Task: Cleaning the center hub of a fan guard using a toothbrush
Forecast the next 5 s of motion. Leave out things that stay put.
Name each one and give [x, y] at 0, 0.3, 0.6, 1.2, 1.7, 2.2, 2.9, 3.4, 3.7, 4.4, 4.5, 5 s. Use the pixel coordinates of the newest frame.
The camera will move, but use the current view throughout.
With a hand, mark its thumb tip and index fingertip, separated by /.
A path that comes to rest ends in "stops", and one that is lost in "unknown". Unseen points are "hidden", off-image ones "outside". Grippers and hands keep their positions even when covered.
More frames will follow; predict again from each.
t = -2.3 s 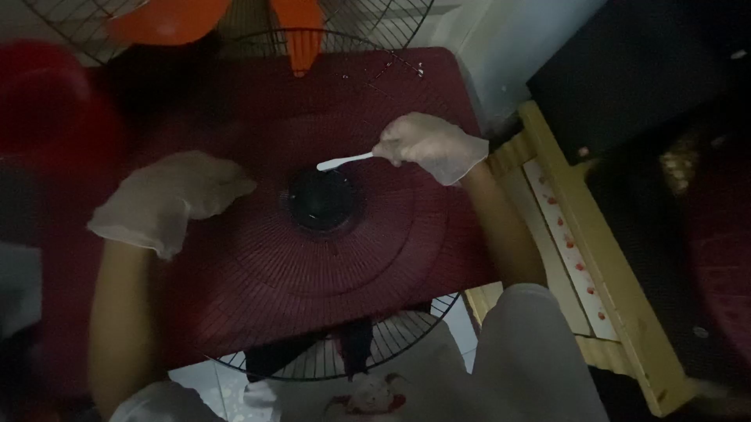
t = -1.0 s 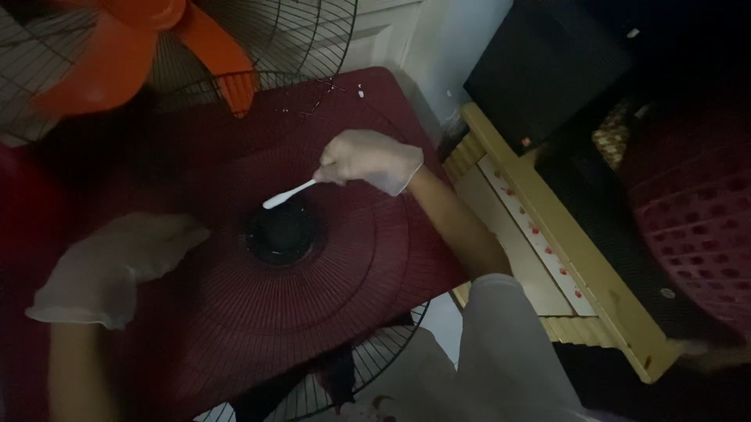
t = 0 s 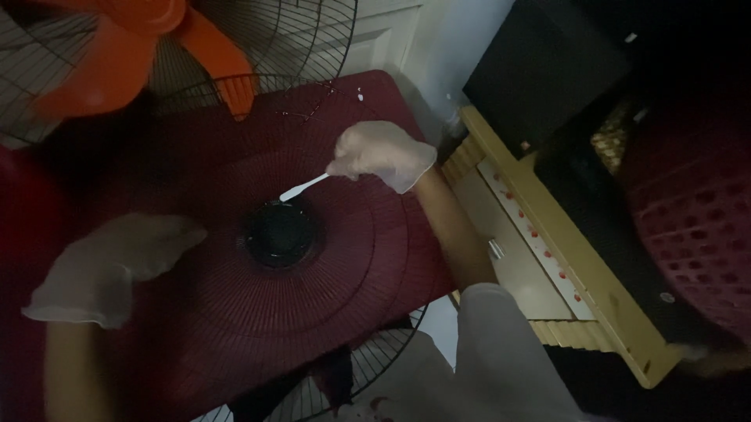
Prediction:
white toothbrush: [310, 184] [299, 192] [282, 205] [311, 182] [292, 196] [277, 200] [307, 186] [288, 201] [305, 190] [293, 194] [304, 193] [304, 195]
left hand: [204, 225]/[185, 229] [208, 226]/[187, 226] [205, 225]/[192, 239] [205, 230]/[201, 234] [205, 232]/[199, 232] [206, 227]/[196, 229] [206, 229]/[194, 234] [209, 228]/[195, 229] [208, 228]/[198, 247] [212, 230]/[202, 230] [207, 232]/[189, 227] [210, 231]/[198, 227]
right hand: [329, 172]/[351, 179] [319, 179]/[345, 189] [302, 190]/[334, 193] [330, 173]/[349, 179] [310, 183]/[343, 188] [296, 187]/[330, 190] [326, 177]/[352, 184] [305, 191]/[334, 197] [322, 178]/[347, 184] [311, 184]/[339, 192] [323, 181]/[348, 189] [321, 183]/[349, 194]

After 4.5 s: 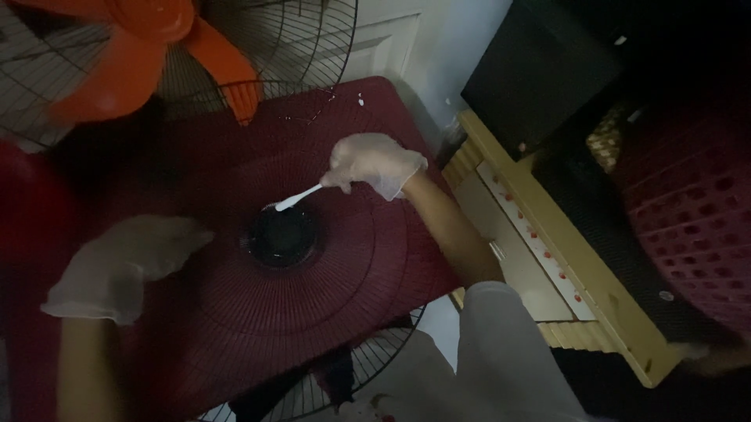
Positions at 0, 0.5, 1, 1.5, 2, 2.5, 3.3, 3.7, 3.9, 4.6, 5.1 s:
white toothbrush: [304, 195] [304, 197] [310, 194] [287, 204] [313, 184] [309, 186] [311, 177] [334, 205] [321, 188] [323, 208] [316, 201]
left hand: [210, 232]/[192, 228] [213, 231]/[201, 228] [209, 228]/[203, 230] [212, 230]/[197, 266] [211, 235]/[200, 232] [208, 233]/[209, 244] [201, 239]/[208, 237] [200, 248]/[212, 238] [139, 302]/[222, 239] [213, 253]/[210, 238] [210, 234]/[213, 241]
right hand: [323, 184]/[347, 191] [321, 186]/[348, 196] [329, 184]/[354, 190] [304, 194]/[335, 203] [328, 175]/[356, 186] [333, 178]/[337, 190] [335, 170]/[339, 182] [354, 189]/[362, 201] [346, 177]/[348, 192] [338, 189]/[338, 199] [340, 188]/[338, 199]

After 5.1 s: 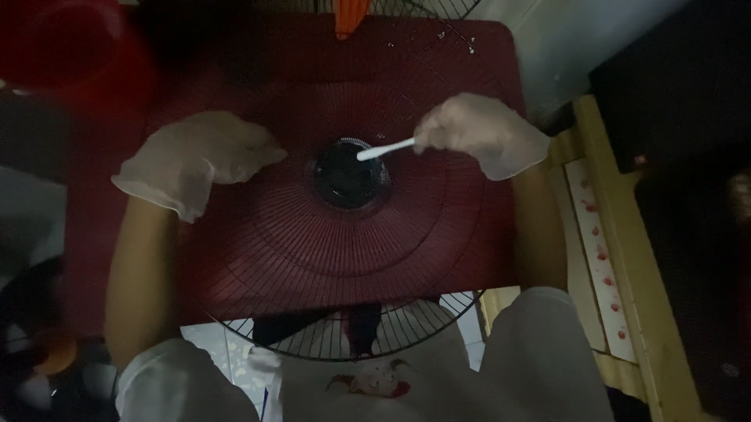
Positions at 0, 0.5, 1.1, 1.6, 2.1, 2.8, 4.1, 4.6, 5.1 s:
white toothbrush: [394, 147] [398, 162] [381, 170] [377, 170] [371, 151] [364, 178] [366, 160] [375, 172] [372, 150]
left hand: [282, 148]/[279, 156] [275, 147]/[273, 150] [283, 153]/[271, 157] [270, 147]/[261, 154] [266, 163]/[261, 156] [181, 214]/[278, 155] [289, 150]/[278, 152] [279, 147]/[289, 132] [263, 133]/[258, 139]
right hand: [425, 140]/[417, 152] [426, 152]/[419, 161] [396, 156]/[400, 163] [400, 160]/[415, 167] [400, 143]/[415, 158] [382, 166]/[412, 182] [388, 154]/[415, 166] [396, 165]/[421, 177] [396, 145]/[424, 160]

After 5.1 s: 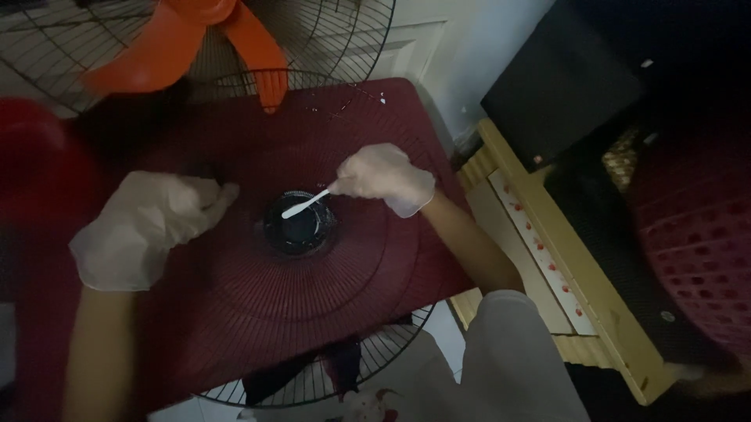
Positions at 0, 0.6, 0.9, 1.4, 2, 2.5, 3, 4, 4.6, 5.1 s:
white toothbrush: [312, 200] [326, 217] [326, 211] [318, 196] [317, 217] [318, 220] [322, 225] [318, 220] [318, 198] [323, 210]
left hand: [209, 206]/[206, 213] [211, 218]/[221, 197] [234, 203]/[219, 218] [241, 208]/[219, 217] [238, 204]/[224, 212] [235, 205]/[226, 205] [238, 204]/[212, 224] stops
right hand: [333, 191]/[360, 199] [344, 204]/[364, 206] [343, 199]/[361, 202] [331, 186]/[362, 172] [333, 197]/[369, 195] [337, 199]/[368, 201] [340, 213]/[382, 214] [334, 198]/[368, 204] [339, 192]/[360, 200] [334, 190]/[364, 200]

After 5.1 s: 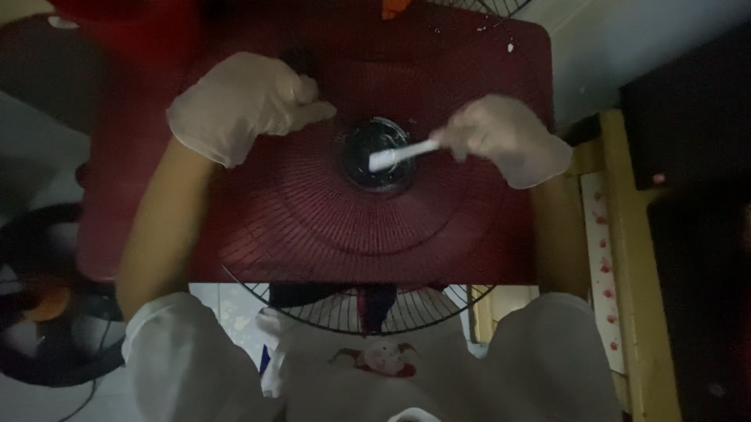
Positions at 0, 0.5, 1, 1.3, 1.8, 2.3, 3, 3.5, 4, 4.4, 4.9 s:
white toothbrush: [411, 150] [403, 150] [403, 137] [399, 157] [403, 155] [409, 131] [422, 131] [416, 128] [398, 126] [401, 131] [392, 162]
left hand: [329, 114]/[297, 126] [297, 108]/[279, 119] [325, 118]/[283, 139] [325, 116]/[291, 143] [286, 121]/[314, 122] [321, 139]/[298, 140] [317, 132]/[291, 141] [329, 138]/[298, 143] [323, 136]/[290, 141] [250, 156]/[312, 128] [324, 136]/[304, 134]
right hand: [432, 133]/[457, 155] [426, 142]/[449, 161] [429, 129]/[455, 151] [425, 133]/[447, 154] [431, 130]/[448, 149] [440, 116]/[452, 135] [452, 124]/[465, 142] [444, 120]/[459, 141] [427, 120]/[439, 129] [430, 118]/[444, 139] [415, 139]/[436, 157]

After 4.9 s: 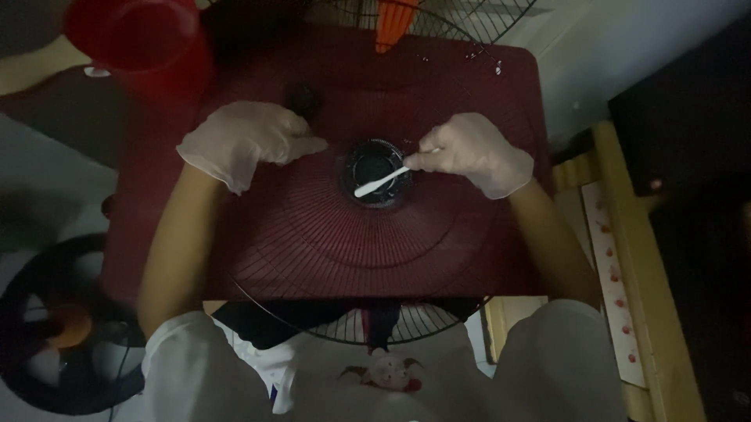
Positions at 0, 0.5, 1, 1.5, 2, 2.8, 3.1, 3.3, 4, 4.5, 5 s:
white toothbrush: [390, 177] [405, 179] [418, 145] [395, 145] [399, 163] [395, 161] [401, 171] [398, 151] [400, 170] [400, 173] [379, 155]
left hand: [324, 156]/[307, 156] [320, 147]/[303, 155] [300, 154]/[292, 149] [240, 175]/[316, 148] [321, 144]/[304, 144] [320, 145]/[304, 148] [323, 145]/[307, 150] [328, 140]/[311, 149] [305, 148]/[299, 152] [323, 147]/[307, 154] [318, 153]/[312, 148]
right hand: [410, 155]/[431, 170] [424, 159]/[450, 169] [441, 129]/[462, 143] [422, 136]/[443, 153] [421, 150]/[446, 162] [420, 147]/[435, 162] [424, 156]/[449, 172] [420, 143]/[443, 161] [421, 158]/[442, 173] [422, 158]/[442, 173] [406, 141]/[429, 160]

